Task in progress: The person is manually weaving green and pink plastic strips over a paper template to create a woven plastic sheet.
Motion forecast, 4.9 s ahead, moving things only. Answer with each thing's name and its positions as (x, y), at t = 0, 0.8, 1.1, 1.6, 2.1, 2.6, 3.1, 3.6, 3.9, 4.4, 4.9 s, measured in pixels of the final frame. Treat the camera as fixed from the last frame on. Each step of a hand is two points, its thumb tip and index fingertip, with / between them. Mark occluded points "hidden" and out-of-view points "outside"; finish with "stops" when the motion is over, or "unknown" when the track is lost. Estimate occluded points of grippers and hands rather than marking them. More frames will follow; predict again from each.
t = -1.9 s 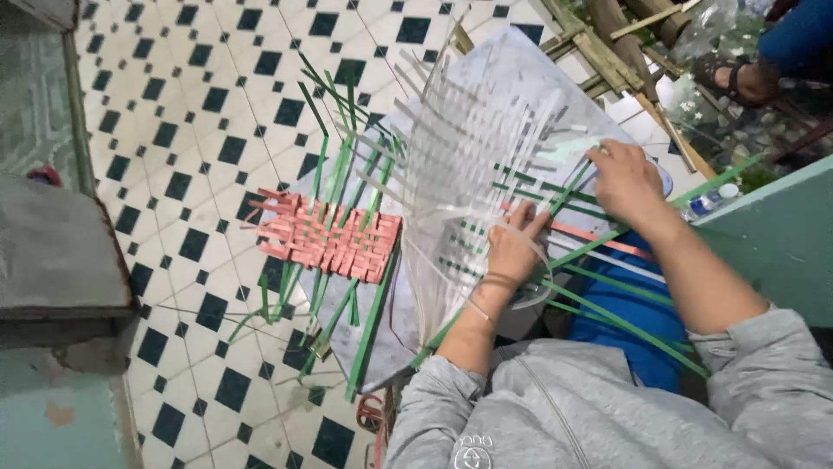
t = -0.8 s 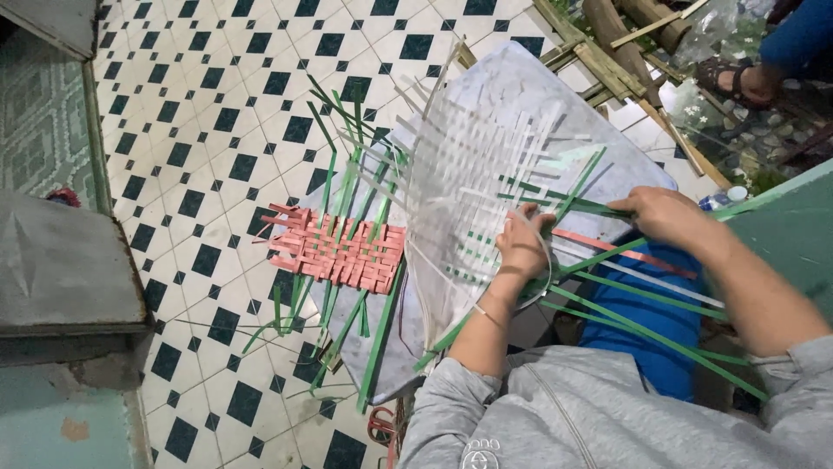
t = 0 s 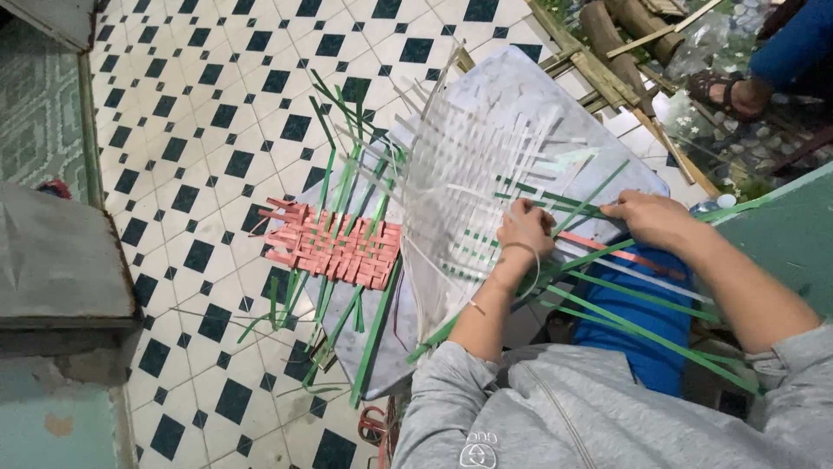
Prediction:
long green plastic strip: (596, 214) (598, 213) (598, 213) (610, 208) (612, 203) (616, 189) (617, 185) (612, 187) (622, 208) (594, 221) (592, 241)
short green plastic strip: (592, 197) (588, 190) (592, 190) (585, 187) (594, 190) (591, 189) (588, 187) (586, 186) (580, 186) stops
left hand: (546, 237)/(551, 228) (566, 225)/(549, 228) (571, 224)/(551, 230) (556, 232)/(551, 222) (560, 241)/(556, 227) (552, 219)/(559, 221) (553, 243)/(545, 217) (542, 236)/(546, 227) (549, 236)/(548, 219) (543, 231)/(537, 211) (542, 229)/(536, 210)
right hand: (622, 215)/(601, 215) (619, 217)/(602, 212) (604, 206)/(625, 222) (625, 206)/(613, 200) (635, 201)/(622, 197) (640, 179)/(635, 179) (639, 177)/(629, 177) (634, 170)/(644, 179) (636, 210)/(644, 220) (599, 236)/(595, 223) (576, 236)/(565, 225)

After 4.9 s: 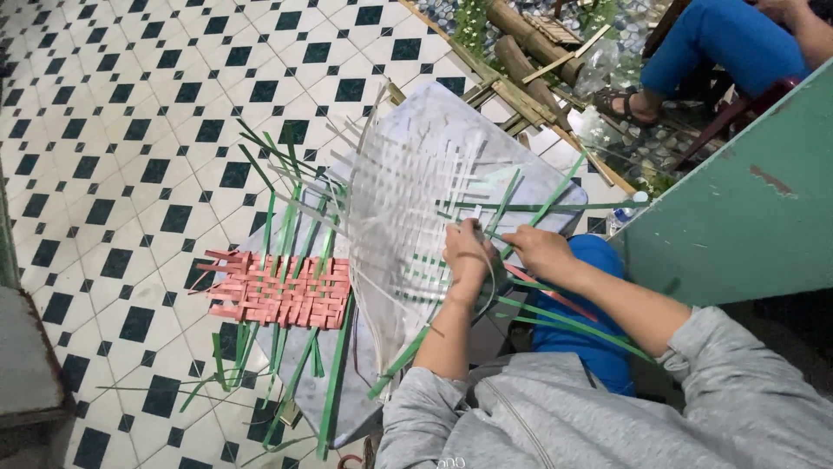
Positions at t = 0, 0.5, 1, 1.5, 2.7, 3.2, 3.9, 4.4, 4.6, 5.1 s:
long green plastic strip: (527, 250) (528, 250) (532, 248) (556, 258) (558, 255) (563, 257) (573, 257) stops
left hand: (482, 245)/(475, 228) (490, 248)/(477, 225) (491, 256)/(470, 222) (473, 256)/(468, 224) (475, 259)/(471, 225) (489, 262)/(472, 223) (482, 252)/(473, 225) (488, 250)/(473, 219) stops
right hand: (514, 247)/(503, 238) (514, 246)/(506, 239) (514, 242)/(505, 236) (513, 247)/(507, 235) (513, 249)/(509, 230) (517, 253)/(508, 232) (502, 269)/(488, 252) (503, 270)/(490, 249) (506, 274)/(491, 253) (520, 289)/(504, 268)

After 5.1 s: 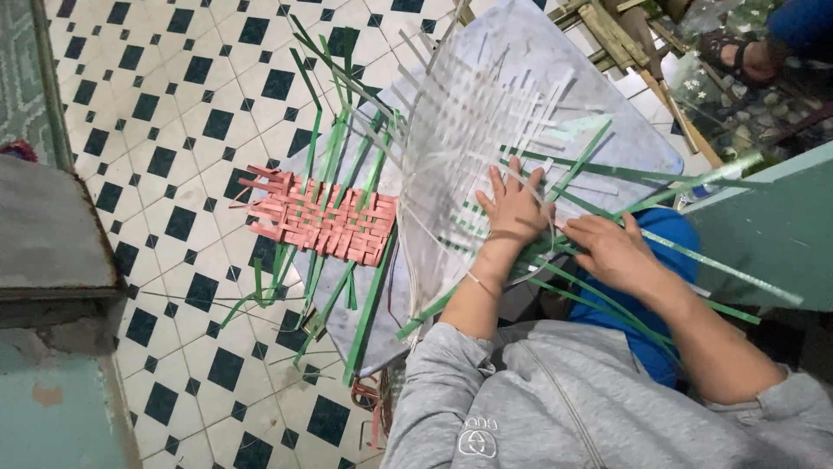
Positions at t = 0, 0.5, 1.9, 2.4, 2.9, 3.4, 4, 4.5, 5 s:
pink plastic strip: (604, 260) (604, 260) (604, 260) (573, 241) (578, 238) (575, 250) (583, 242) (630, 255) (603, 222)
long green plastic strip: (651, 236) (654, 234) (683, 248) stops
short green plastic strip: (582, 159) (582, 159) (602, 169) stops
left hand: (552, 206)/(539, 172) (546, 206)/(540, 172) (528, 203)/(533, 172) (550, 227)/(539, 170) (561, 226)/(533, 164) (522, 216)/(519, 163) (527, 200)/(520, 193) (540, 202)/(545, 199) (546, 206)/(556, 186)
right hand: (578, 257)/(565, 231) (591, 214)/(583, 198) (582, 221)/(573, 203) (573, 234)/(576, 219) (591, 235)/(597, 228) (574, 246)/(585, 232) (583, 244)/(587, 228) (570, 232)/(574, 234) (579, 231)/(584, 227)

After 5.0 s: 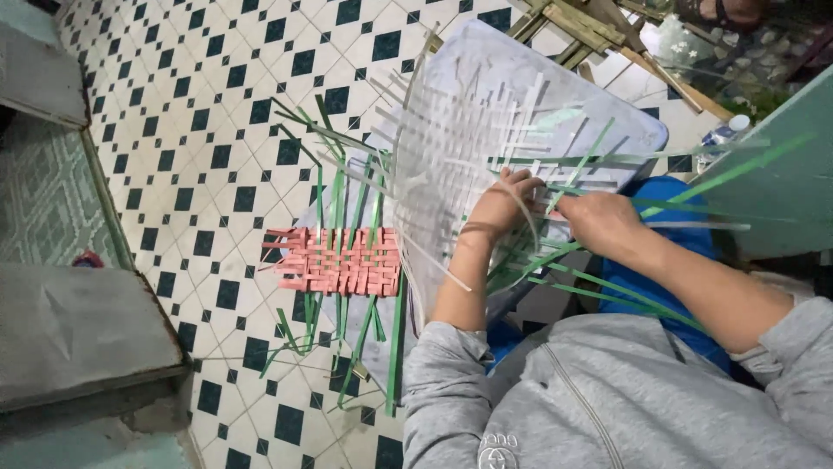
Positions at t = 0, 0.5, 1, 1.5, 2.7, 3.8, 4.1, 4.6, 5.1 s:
pink plastic strip: (557, 214) (562, 215) (554, 199) (553, 200) hidden (582, 219) (617, 225) (621, 225) (615, 221)
left hand: (538, 206)/(542, 185) (548, 210)/(543, 196) (549, 211)/(548, 206) (547, 208)/(548, 202) (543, 207)/(547, 210) (554, 212)/(550, 204) (553, 212)/(549, 204) (554, 214)/(548, 205) (529, 206)/(521, 190)
right hand: (572, 223)/(575, 218) (567, 212)/(567, 208) (560, 222)/(556, 213) (563, 217)/(561, 212) (557, 208)/(564, 214) (575, 221)/(566, 208) (577, 217)/(572, 213) (563, 216)/(566, 214) (569, 215)/(566, 212)

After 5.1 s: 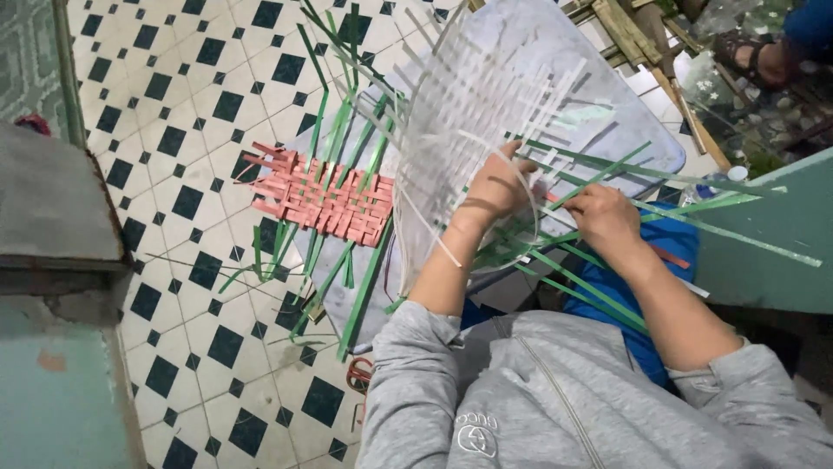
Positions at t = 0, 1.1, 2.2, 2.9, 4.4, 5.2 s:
left hand: (538, 189)/(534, 170) (519, 228)/(536, 179) (518, 223)/(534, 186) (514, 216)/(529, 184) (526, 223)/(532, 184) (536, 224)/(530, 180)
right hand: (570, 210)/(567, 206) (570, 209)/(561, 195) (566, 209)/(553, 196) (571, 212)/(554, 197) (572, 213)/(557, 198) (559, 221)/(565, 215)

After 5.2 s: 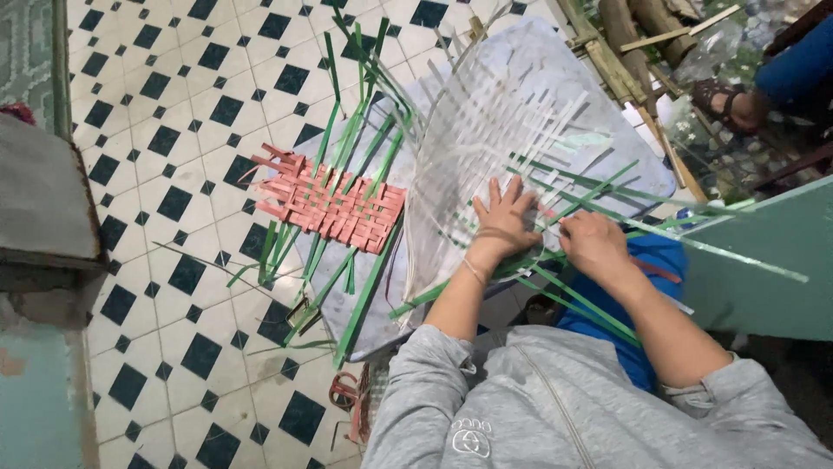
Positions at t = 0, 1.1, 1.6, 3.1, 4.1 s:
pink plastic strip: (609, 249) (565, 219) (558, 215) (588, 232) (604, 236)
short green plastic strip: (600, 188) (631, 190) (615, 183) hidden hidden
white plastic strip: hidden hidden hidden (597, 238) (665, 215)
left hand: (538, 238)/(534, 197) (542, 240)/(541, 209) (539, 238)/(540, 210) (536, 245)/(537, 237) (533, 248)/(531, 241)
right hand: (560, 237)/(566, 232) (566, 220)/(580, 222) (564, 244)/(571, 219) (605, 230)/(610, 232) (680, 224)/(687, 227)

